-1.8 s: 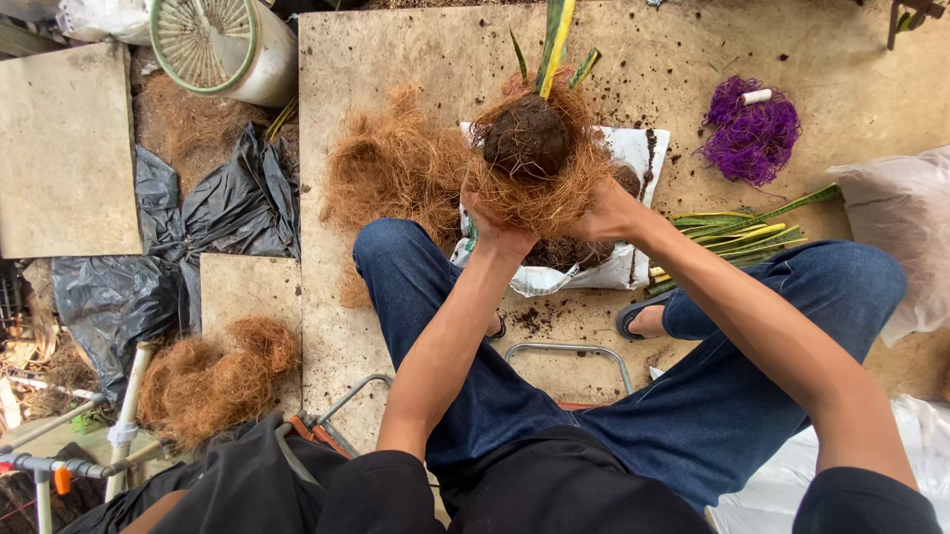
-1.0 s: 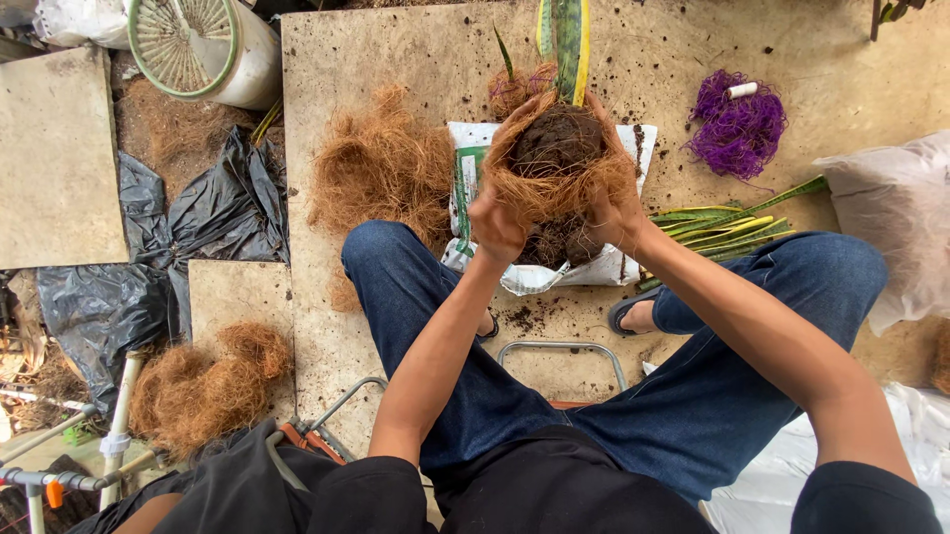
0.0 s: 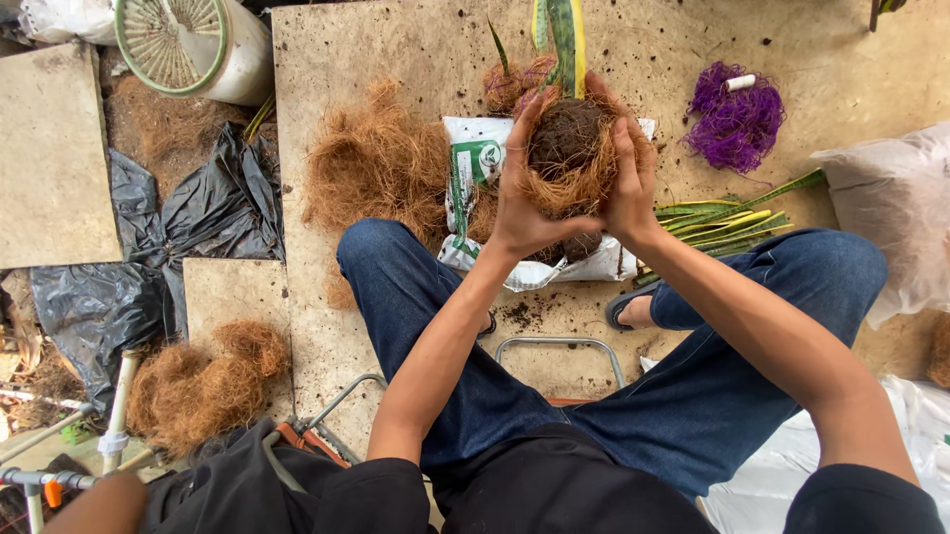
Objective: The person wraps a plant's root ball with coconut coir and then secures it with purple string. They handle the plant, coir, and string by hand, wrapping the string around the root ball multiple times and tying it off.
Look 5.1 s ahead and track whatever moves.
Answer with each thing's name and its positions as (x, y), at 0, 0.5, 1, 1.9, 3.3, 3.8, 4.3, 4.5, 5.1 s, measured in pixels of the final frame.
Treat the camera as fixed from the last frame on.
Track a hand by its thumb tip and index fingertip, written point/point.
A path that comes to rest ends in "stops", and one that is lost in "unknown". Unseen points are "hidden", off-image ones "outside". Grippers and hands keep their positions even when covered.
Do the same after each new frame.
snake plant with coir-wrapped root ball: (570, 150) (545, 188) (522, 169) (509, 159) (508, 157) (575, 145) (610, 145) (634, 119) (621, 140)
left hand: (575, 194)/(528, 109) (495, 190)/(522, 151) (485, 150)/(467, 102) (516, 180)/(482, 128) (477, 182)/(483, 124) (590, 182)/(535, 107) (610, 190)/(538, 106) (634, 200)/(576, 97) (578, 151)/(581, 146)
right hand: (621, 128)/(596, 82) (535, 214)/(550, 139) (550, 172)/(567, 113) (554, 137)/(575, 74) (543, 147)/(529, 117) (581, 178)/(601, 90) (649, 125)/(637, 103) (696, 97)/(675, 80) (667, 95)/(635, 97)

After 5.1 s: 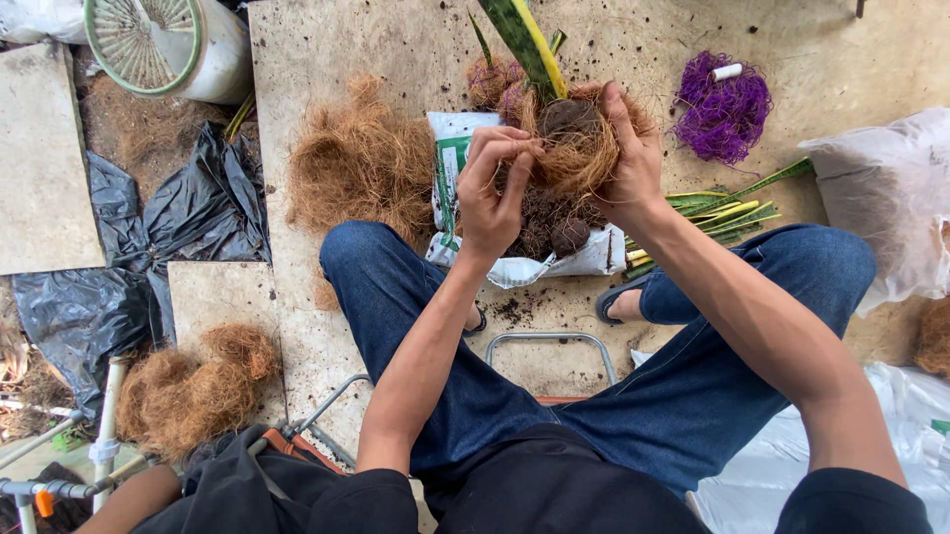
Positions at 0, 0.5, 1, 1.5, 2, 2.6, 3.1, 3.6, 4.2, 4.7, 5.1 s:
snake plant with coir-wrapped root ball: (574, 138) (536, 142) (484, 168) (496, 156) (558, 162) (550, 141) (533, 142) (513, 162) (510, 152) (513, 148) (494, 158)
left hand: (531, 151)/(533, 145) (491, 153)/(492, 134) (406, 150)/(426, 153) (512, 188)/(473, 144) (515, 159)/(528, 165) (537, 154)/(533, 110) (506, 158)/(523, 107) (499, 150)/(510, 130) (453, 169)/(481, 141) (500, 137)/(500, 113) (462, 148)/(472, 112)
right hand: (617, 91)/(588, 94) (575, 94)/(551, 98) (522, 124)/(504, 132) (539, 123)/(516, 121) (548, 165)/(558, 130) (582, 116)/(554, 97) (531, 139)/(536, 100) (522, 153)/(497, 131) (499, 159)/(520, 108) (495, 161)/(513, 98) (492, 146)/(487, 121)

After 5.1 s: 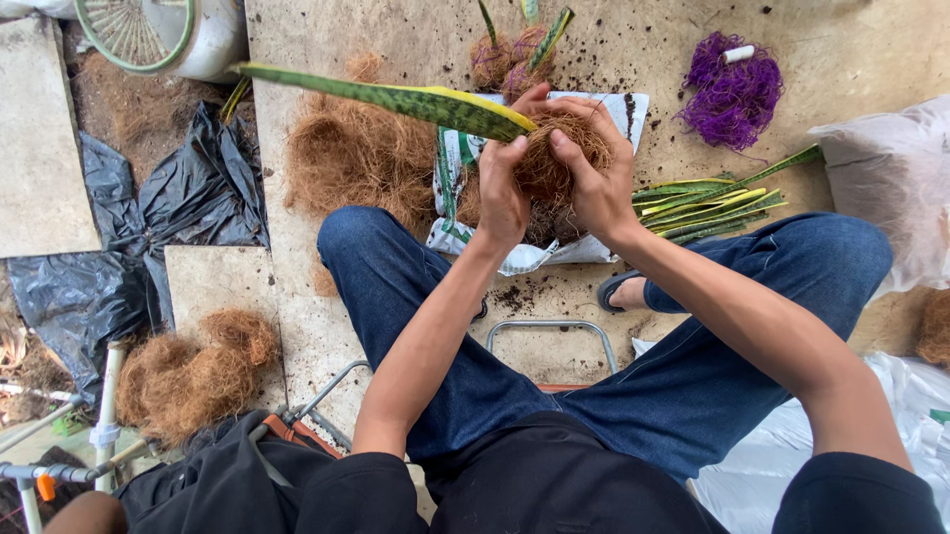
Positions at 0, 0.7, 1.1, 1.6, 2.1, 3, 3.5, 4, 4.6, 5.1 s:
snake plant with coir-wrapped root ball: (558, 153) (538, 131) (530, 143) (538, 140) (536, 126) (615, 112) (588, 94) (646, 84) (633, 69) (565, 78)
left hand: (524, 141)/(532, 100) (531, 113)/(530, 91) (513, 127)/(514, 105) (524, 125)/(533, 115) (522, 117)/(528, 83) (609, 107)/(597, 69) (584, 78)/(557, 32) (652, 84)/(604, 45) (591, 39)/(603, 30) (519, 48)/(541, 26)
right hand: (557, 139)/(551, 110) (550, 102)/(534, 64) (522, 150)/(531, 83) (528, 145)/(548, 79) (562, 94)/(537, 75) (644, 55)/(607, 54) (615, 42)/(585, 52) (702, 44)/(645, 23) (663, 16)/outside (545, 73)/(561, 8)

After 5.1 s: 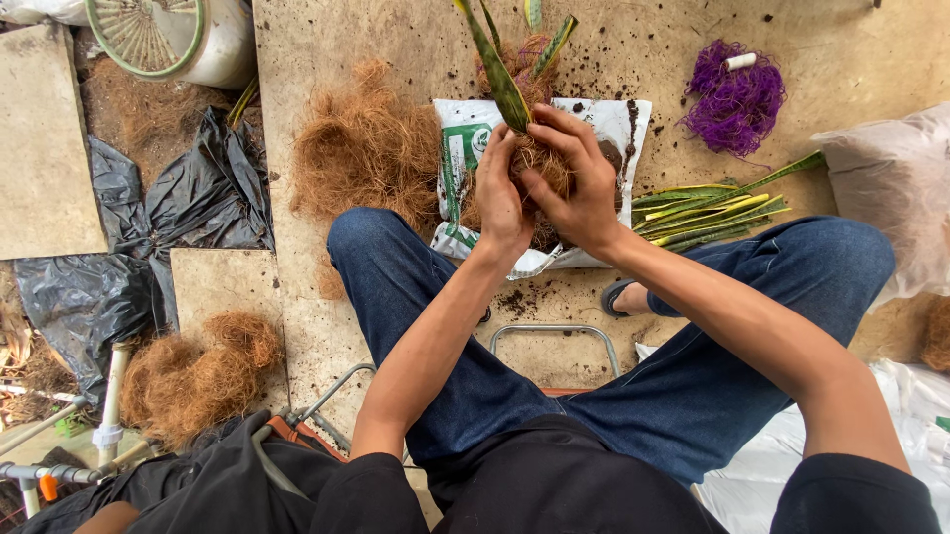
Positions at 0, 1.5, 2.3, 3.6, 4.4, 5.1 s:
snake plant with coir-wrapped root ball: (542, 166) (545, 158) (529, 176) (568, 154) (549, 163) (553, 154)
left hand: (506, 136)/(524, 116) (507, 122)/(535, 117) (486, 141)/(508, 139) (492, 145)/(506, 137) (552, 134)/(548, 124) (551, 143)/(539, 148)
right hand: (523, 170)/(536, 122) (537, 168)/(563, 140) (505, 229)/(496, 190) (598, 124)/(564, 129) (561, 113)/(563, 120) (613, 109)/(609, 107)

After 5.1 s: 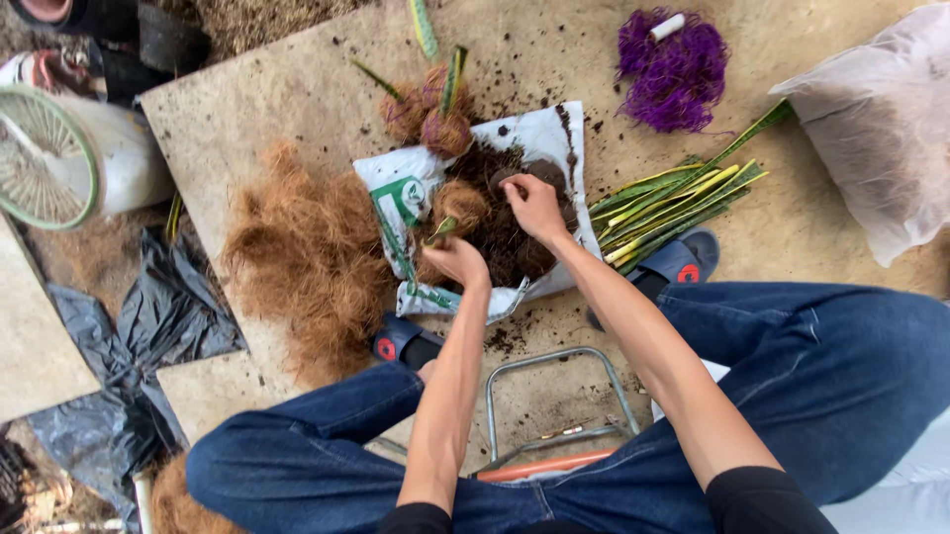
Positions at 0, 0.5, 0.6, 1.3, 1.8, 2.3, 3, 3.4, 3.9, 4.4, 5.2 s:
small tangle of purple string: (669, 107) (669, 107) (669, 107) (664, 136) (666, 138) (648, 140) (620, 108) (516, 186) (499, 253) (490, 224) (430, 202)
left hand: (435, 216)/(426, 223) (669, 149)/(660, 127) (713, 141)/(702, 80) (734, 89)/(703, 92) (767, 78)/(738, 115) (708, 82)/(723, 90) (703, 65)/(729, 45) (508, 204)/(545, 197) (476, 273)/(492, 278) (458, 253)/(470, 236) (373, 241)/(380, 218)
right hand: (488, 164)/(486, 159) (707, 97)/(799, 39) (706, 99)/(779, 46) (733, 110)/(727, 87) (771, 109)/(770, 75) (727, 112)/(788, 64) (917, 24)/(816, 31) (546, 123)/(540, 113) (510, 304)/(511, 285) (477, 228)/(471, 229) (489, 233)/(473, 175)

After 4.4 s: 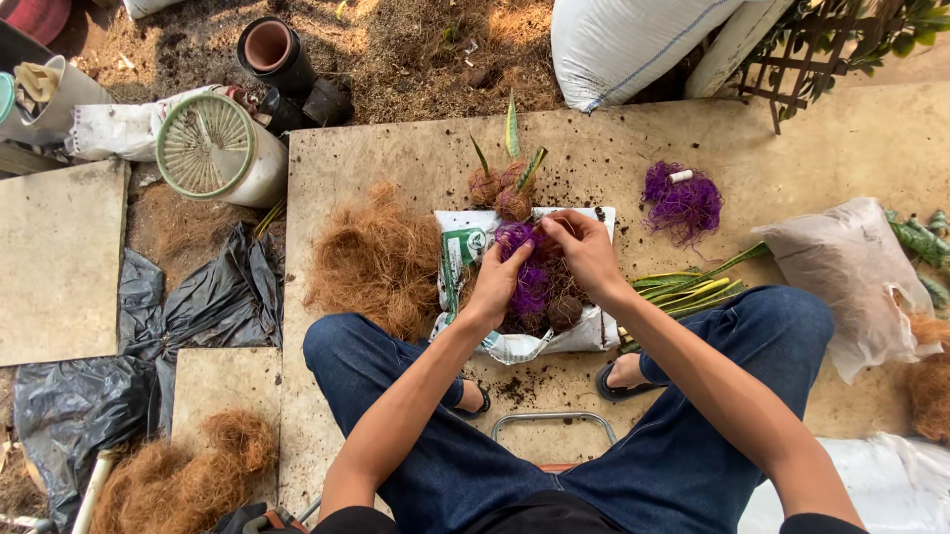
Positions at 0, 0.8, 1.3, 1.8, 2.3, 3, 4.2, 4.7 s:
small tangle of purple string: (522, 270) (486, 239) (500, 242) (454, 234) (416, 222) (482, 238) (471, 233) (466, 227)
left hand: (525, 243)/(532, 240) (481, 215)/(485, 207) (489, 219)/(508, 211) (428, 208)/(451, 219) (399, 191)/(416, 194) (482, 214)/(491, 205) (477, 209)/(486, 202) (471, 200)/(480, 209)
right hand: (548, 221)/(540, 225) (553, 227)/(548, 197) (550, 201)/(542, 207) (590, 177)/(585, 145) (604, 165)/(591, 166) (532, 219)/(527, 216) (533, 221)/(530, 220) (589, 174)/(586, 180)

